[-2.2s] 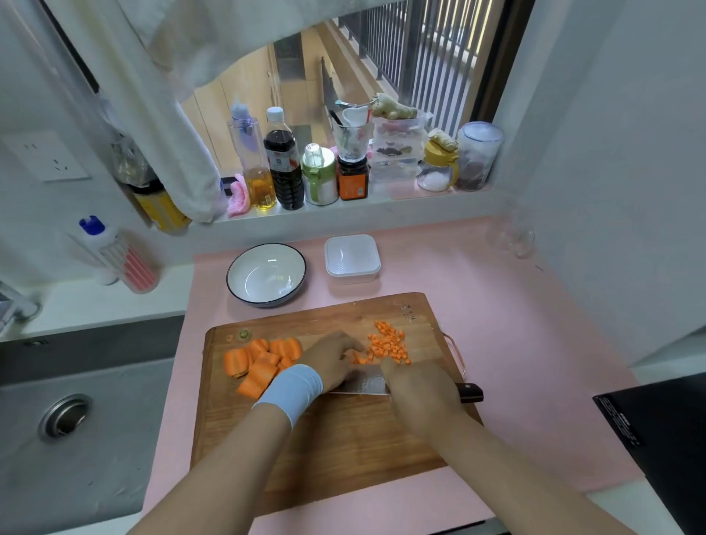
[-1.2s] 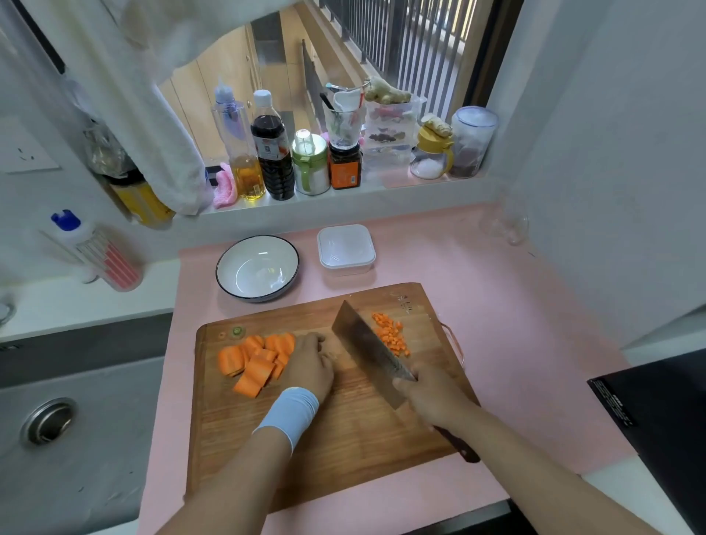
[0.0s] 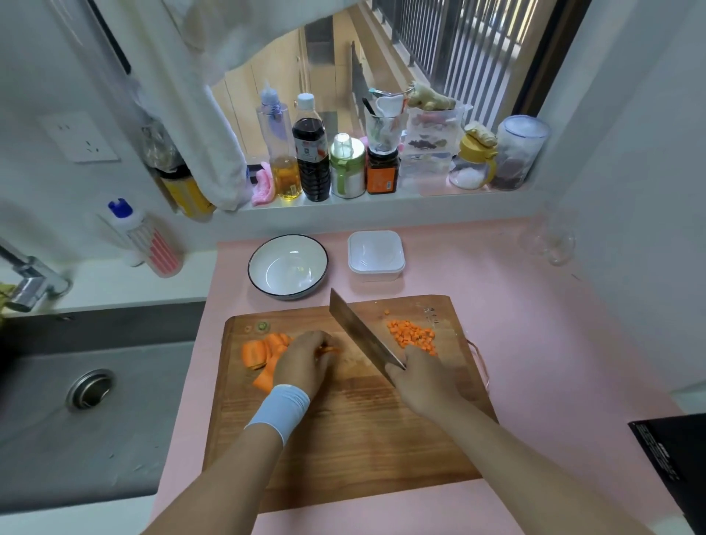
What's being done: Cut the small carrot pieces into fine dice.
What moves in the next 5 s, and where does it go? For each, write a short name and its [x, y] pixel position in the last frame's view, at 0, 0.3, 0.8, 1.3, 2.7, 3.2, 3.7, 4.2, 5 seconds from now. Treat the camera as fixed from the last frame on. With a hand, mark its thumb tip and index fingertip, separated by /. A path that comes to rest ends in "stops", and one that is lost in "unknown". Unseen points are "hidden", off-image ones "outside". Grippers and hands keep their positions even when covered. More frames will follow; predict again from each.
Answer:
cleaver with dark handle: [378, 351] [381, 355] [381, 356] [380, 361] [375, 355] [376, 369] [375, 370] [367, 356] [367, 359]
carrot slab: [325, 350] [346, 377] [356, 363] [362, 359] [362, 361] [359, 364] [357, 358] [362, 365] [362, 369]
left hand: [328, 355]/[333, 349] [350, 393]/[354, 369] [356, 378]/[356, 365] [359, 368]/[361, 372] [360, 367]/[362, 372] [359, 367]/[362, 370] [359, 366]/[361, 371] [361, 366]/[362, 371] [358, 373]/[357, 374]
right hand: [390, 361]/[401, 371] [394, 368]/[402, 374] [391, 369]/[399, 375] [392, 372]/[388, 370] [391, 371]/[385, 372] [393, 380]/[393, 383] [393, 383]/[393, 384] [388, 378]/[384, 379] [386, 375]/[388, 379]

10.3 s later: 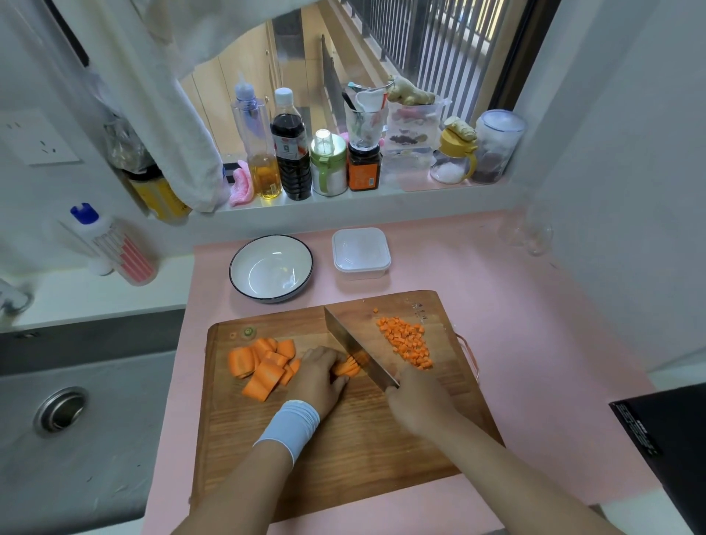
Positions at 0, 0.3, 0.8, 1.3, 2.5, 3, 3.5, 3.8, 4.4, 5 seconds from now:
cleaver with dark handle: [372, 363] [373, 363] [369, 362] [372, 361] [375, 362] [374, 366] [367, 373] [364, 367] [371, 358] [388, 347]
carrot slab: [346, 367] [351, 371] [354, 364] [354, 362] [355, 362] [354, 362] [356, 361] [359, 357] [350, 372] [350, 372]
left hand: [346, 377]/[347, 360] [347, 380]/[351, 366] [353, 383]/[352, 379] [354, 382]/[356, 375] [349, 369]/[351, 371] [349, 378]/[352, 376] [348, 380]/[347, 382] [347, 375]/[345, 378] [355, 335]/[359, 329] [331, 348]/[333, 344]
right hand: [390, 383]/[391, 390] [390, 381]/[391, 387] [385, 380]/[388, 384] [390, 377]/[391, 381] [393, 379]/[393, 381] [391, 382]/[393, 382] [390, 387]/[389, 385] [394, 383]/[392, 374] [416, 365]/[399, 351] [406, 366]/[410, 364]

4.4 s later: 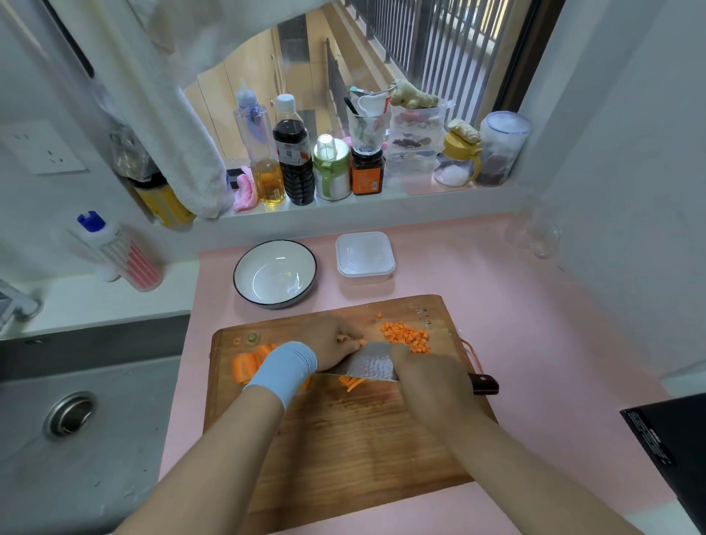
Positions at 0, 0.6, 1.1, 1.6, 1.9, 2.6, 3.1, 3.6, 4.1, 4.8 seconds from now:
cleaver with dark handle: [374, 365] [391, 354] [386, 370] [384, 370] [382, 370] [382, 373] [376, 382] [371, 369] [373, 377] [368, 380]
carrot slab: [352, 382] [352, 382] [357, 373] [359, 372] stops
left hand: [358, 342]/[363, 336] [334, 355]/[336, 350] [362, 379]/[356, 354] [362, 382]/[359, 360] [362, 384]/[361, 375] [363, 389]/[363, 389] [362, 385]/[357, 392] stops
right hand: [419, 373]/[403, 359] [409, 374]/[413, 372] [405, 390]/[402, 388] [401, 389]/[403, 386] [399, 390]/[400, 385] [400, 390]/[402, 387] [402, 401]/[398, 390] [396, 395]/[392, 389] [396, 393]/[392, 383] [398, 401]/[391, 392]

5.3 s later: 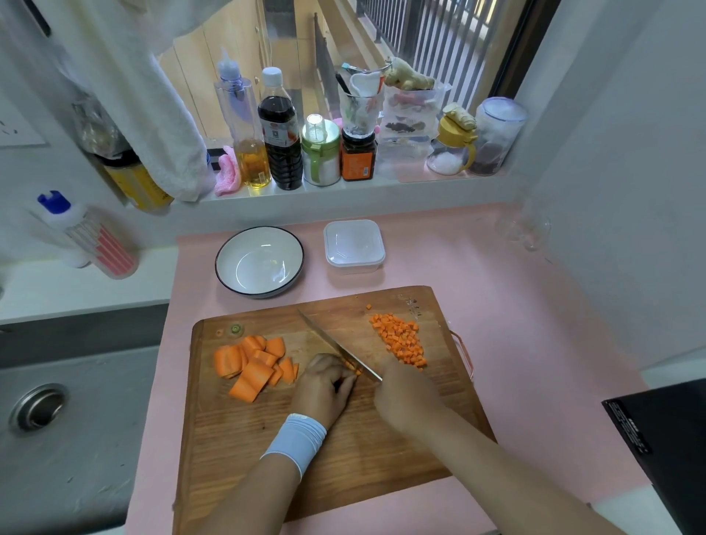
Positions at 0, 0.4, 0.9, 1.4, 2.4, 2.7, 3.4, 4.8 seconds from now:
cleaver with dark handle: [356, 360] [364, 376] [360, 365] [356, 360] [361, 371] [354, 366] stops
right hand: [384, 384]/[381, 383] [388, 398]/[387, 394] [384, 389]/[382, 391] [379, 384]/[377, 383] [381, 393]/[381, 394] [375, 390]/[374, 392] [372, 387]/[372, 389] [371, 395]/[370, 397]

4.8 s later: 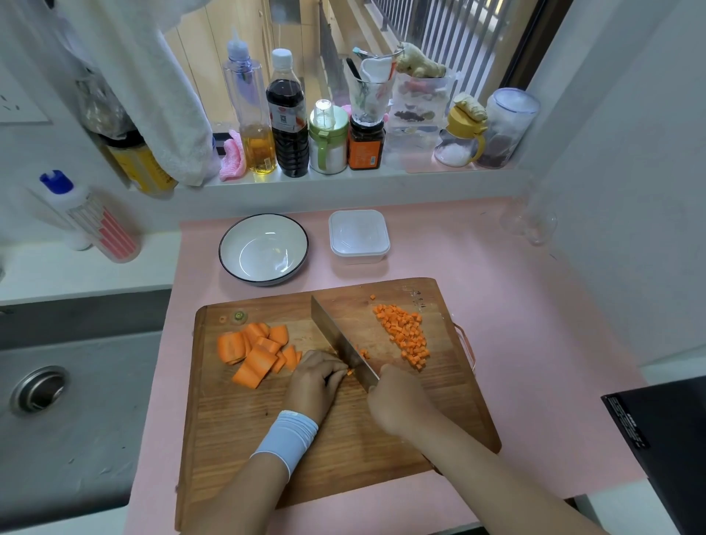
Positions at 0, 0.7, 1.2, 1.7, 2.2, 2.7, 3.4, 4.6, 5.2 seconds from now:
cleaver with dark handle: [355, 357] [377, 347] [397, 345] [403, 369] [395, 341] [398, 333] [370, 375] [366, 350] [373, 349]
carrot slab: [353, 368] [370, 356] [370, 356] [370, 356] [370, 356] [369, 356] [381, 353] hidden hidden
carrot slab: hidden [285, 357] [285, 357] [285, 357] [285, 357] [285, 357] hidden [343, 367] [354, 355]
left hand: [344, 375]/[346, 370] [337, 364]/[330, 337] [311, 328]/[320, 318] [372, 338]/[394, 333] [316, 324]/[337, 308] [330, 355]/[354, 321] [297, 361]/[308, 348] [346, 366]/[336, 367] [346, 355]/[352, 346]
right hand: [374, 385]/[373, 386] [393, 367]/[393, 372] [428, 359]/[429, 352] [446, 372]/[428, 358] [407, 355]/[410, 366] [403, 354]/[401, 359] [381, 388]/[381, 391] [379, 363]/[384, 373] [384, 361]/[384, 360]

